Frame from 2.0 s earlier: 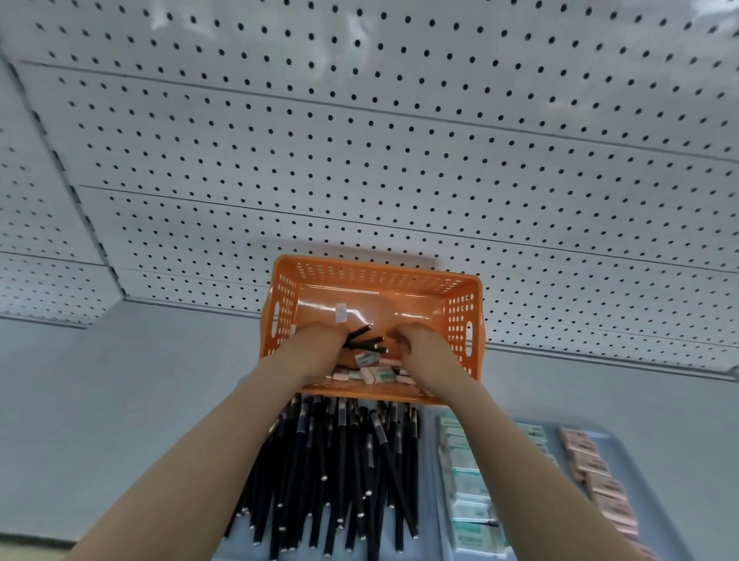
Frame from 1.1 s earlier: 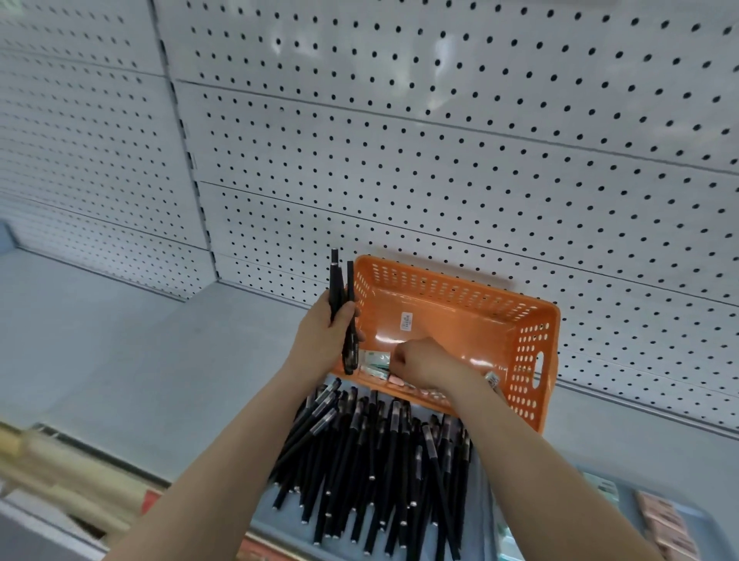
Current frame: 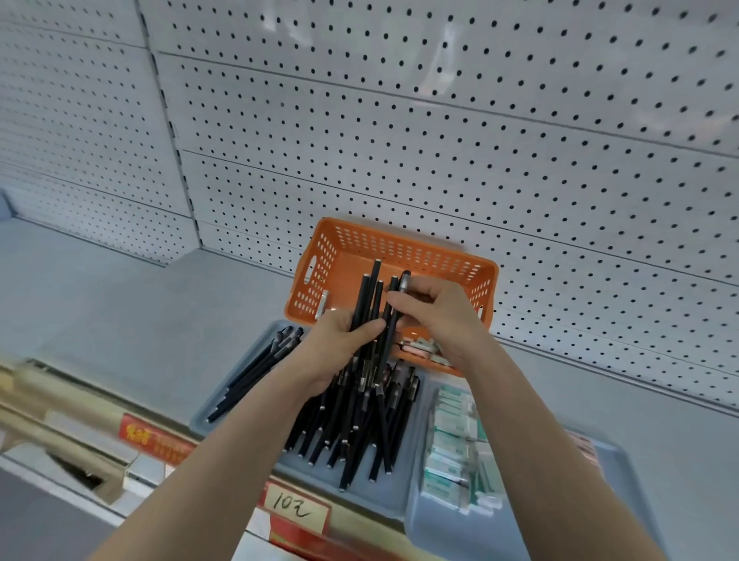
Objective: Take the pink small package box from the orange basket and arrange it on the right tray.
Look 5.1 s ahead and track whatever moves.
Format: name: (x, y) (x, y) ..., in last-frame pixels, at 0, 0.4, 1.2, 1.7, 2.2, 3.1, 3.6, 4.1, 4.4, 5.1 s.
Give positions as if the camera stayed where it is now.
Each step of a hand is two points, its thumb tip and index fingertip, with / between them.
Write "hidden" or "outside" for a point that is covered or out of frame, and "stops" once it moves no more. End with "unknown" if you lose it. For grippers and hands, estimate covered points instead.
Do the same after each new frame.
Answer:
bunch of black pens: (369, 318) (332, 320) (321, 339) (310, 294) hidden hidden hidden hidden hidden hidden
left hand: (381, 320)/(391, 319) (348, 307)/(365, 309) (310, 350)/(326, 308) (316, 285)/(328, 286) (308, 377)/(306, 368) (349, 382)/(320, 347) (345, 335)/(347, 327) (345, 337)/(343, 328) (358, 313)/(348, 307) (369, 326)/(370, 314)
right hand: (387, 292)/(385, 292) (342, 341)/(341, 328) (342, 363)/(357, 344) (312, 334)/(338, 321) (390, 354)/(395, 345) (410, 345)/(403, 331) (385, 335)/(394, 337) (371, 320)/(374, 324) (418, 327)/(419, 325) (396, 338)/(400, 314)

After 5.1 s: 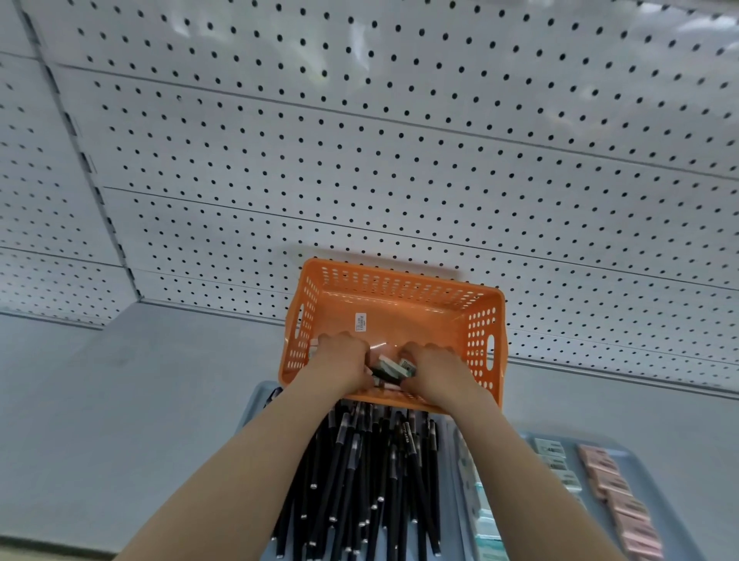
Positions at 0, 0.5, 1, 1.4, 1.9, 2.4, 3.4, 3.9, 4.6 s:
small green box: hidden hidden hidden (408, 309) (411, 331) (577, 395) (618, 448) (630, 487) hidden
white and teal eraser pack: hidden hidden hidden hidden hidden (497, 426) (597, 498) (561, 464) (596, 486)
white and teal eraser pack: hidden hidden hidden hidden (394, 346) (471, 370) (563, 434) (513, 435) (532, 452)
left hand: (372, 374)/(368, 358) (362, 342)/(372, 331) (371, 363)/(381, 353) (385, 328)/(398, 331) (407, 329)/(416, 334) (508, 383)/(508, 374) (589, 447)/(599, 423) (543, 454)/(550, 435) (567, 463)/(562, 447)
right hand: (402, 381)/(399, 351) (388, 358)/(387, 347) (393, 372)/(388, 345) (404, 320)/(408, 304) (409, 346)/(406, 326) (584, 403)/(583, 395) (622, 466)/(629, 441) (642, 496)/(629, 480) (606, 469)/(590, 468)

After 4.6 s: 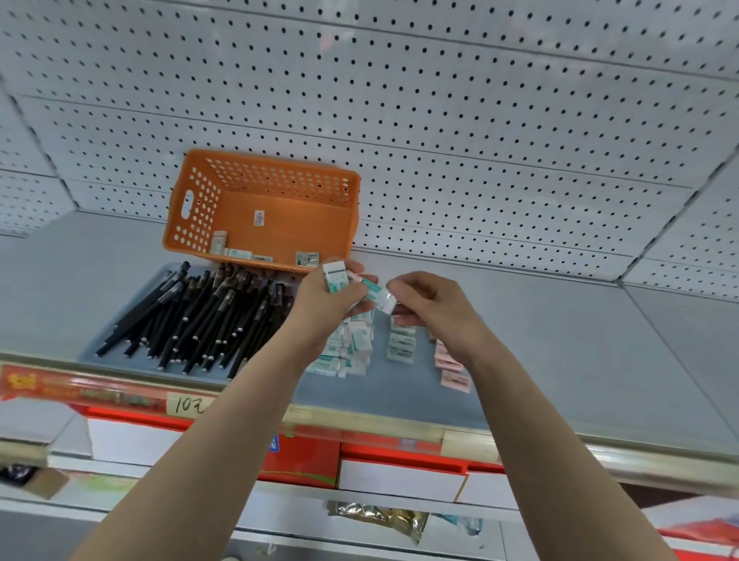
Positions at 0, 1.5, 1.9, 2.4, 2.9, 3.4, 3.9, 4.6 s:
white and teal eraser pack: (378, 295) (321, 376) (321, 378) (316, 378) (312, 384) hidden hidden hidden
white and teal eraser pack: (336, 276) (278, 305) (276, 336) (266, 349) (305, 358) (310, 369) (314, 371) (323, 379)
small green box: hidden hidden hidden hidden (260, 350) hidden hidden (369, 308)
small pink box: hidden hidden hidden hidden hidden (278, 357) (276, 346) (319, 314)
left hand: (365, 285)/(362, 273) (265, 309)/(270, 296) (272, 349)/(272, 326) (262, 359)/(266, 338) (280, 346)/(293, 335) (294, 370)/(299, 345) (280, 364)/(286, 329) (332, 327)/(342, 295)
right hand: (393, 288)/(389, 293) (337, 376)/(331, 370) (341, 382)/(328, 374) (344, 383)/(334, 373) (327, 351)/(320, 347) (324, 387)/(325, 376) (327, 385)/(321, 366) (370, 321)/(369, 306)

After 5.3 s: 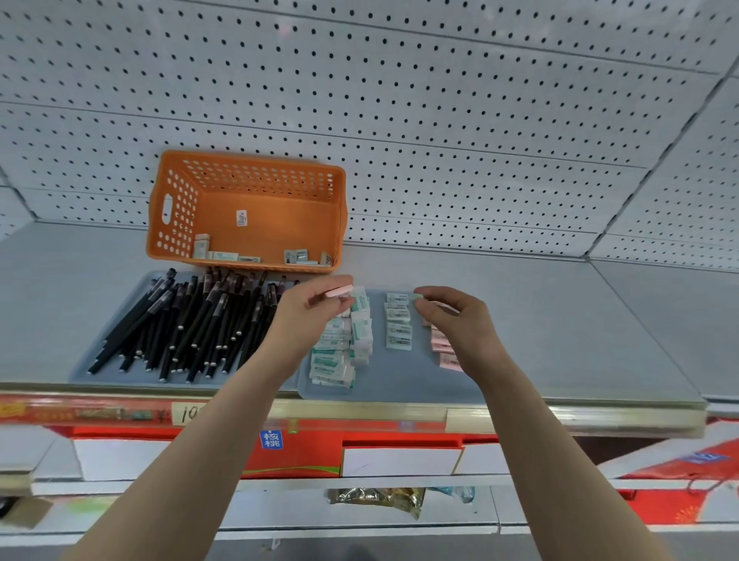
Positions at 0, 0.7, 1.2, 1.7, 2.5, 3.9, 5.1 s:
small green box: (413, 298) (419, 286) (394, 299) hidden hidden hidden hidden
small pink box: (339, 291) (341, 291) (342, 282) (442, 295) (441, 318) hidden hidden
handful of small green boxes: hidden hidden hidden hidden hidden (268, 250) (252, 240)
left hand: (342, 303)/(352, 280) (333, 292)/(344, 278) (334, 287)/(336, 281) (398, 308)/(412, 289) (407, 350)/(413, 334) (238, 265)/(230, 268) (231, 241)/(231, 221)
right hand: (419, 304)/(417, 296) (426, 287)/(422, 287) (398, 299)/(398, 304) (454, 302)/(450, 289) (458, 318)/(449, 314) (274, 257)/(286, 236) (248, 259)/(265, 216)

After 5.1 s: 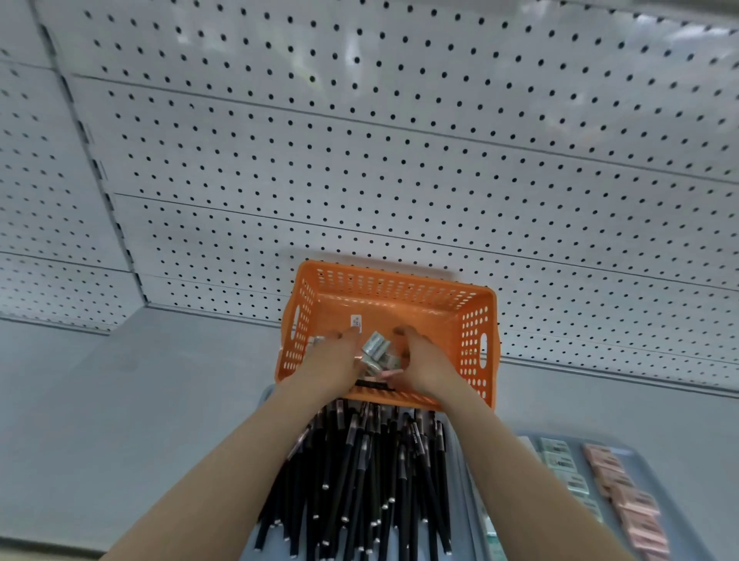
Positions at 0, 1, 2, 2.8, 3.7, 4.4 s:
small pink box: hidden (381, 373) (450, 357) (726, 532) hidden hidden
handful of small green boxes: (376, 353) (356, 322) (376, 334) (582, 492) (604, 540) (563, 509)
small green box: hidden hidden hidden hidden outside (653, 526)
left hand: (365, 361)/(360, 332) (370, 345)/(366, 317) (399, 334)/(394, 322) (628, 498)/(618, 493) (633, 542)/(628, 533) (595, 498)/(594, 487)
right hand: (380, 383)/(394, 327) (372, 330)/(368, 314) (454, 352)/(445, 340) (709, 534)/(699, 508) (695, 558)/(684, 545) (670, 544)/(661, 516)

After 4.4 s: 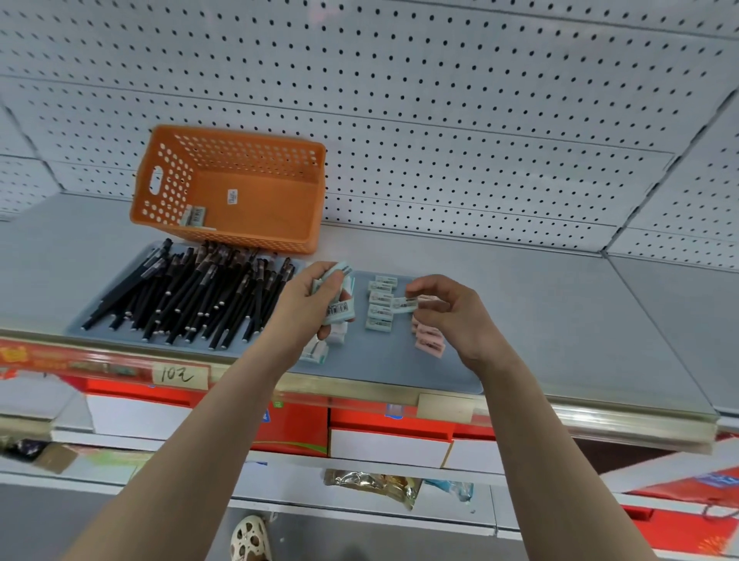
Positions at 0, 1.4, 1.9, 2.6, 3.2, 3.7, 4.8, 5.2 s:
handful of small green boxes: (336, 294) (326, 304) (341, 312) (329, 301) hidden hidden hidden hidden
small green box: (404, 304) (385, 326) (379, 336) stops
small green box: hidden hidden hidden hidden (329, 294) (371, 270) (403, 279) (416, 269)
small pink box: hidden hidden hidden hidden hidden hidden (355, 279) (366, 266)
left hand: (339, 272)/(350, 271) (308, 296)/(318, 277) (329, 302)/(338, 294) (341, 291)/(343, 291) (341, 299)/(322, 246) (325, 276)/(341, 247) (350, 289)/(370, 250) (362, 276)/(379, 236)
right hand: (420, 318)/(409, 296) (392, 330)/(386, 321) (371, 291)/(365, 297) (384, 328)/(383, 317) (337, 296)/(331, 288) (375, 272)/(370, 258) (400, 301)/(402, 269) (412, 291)/(415, 259)

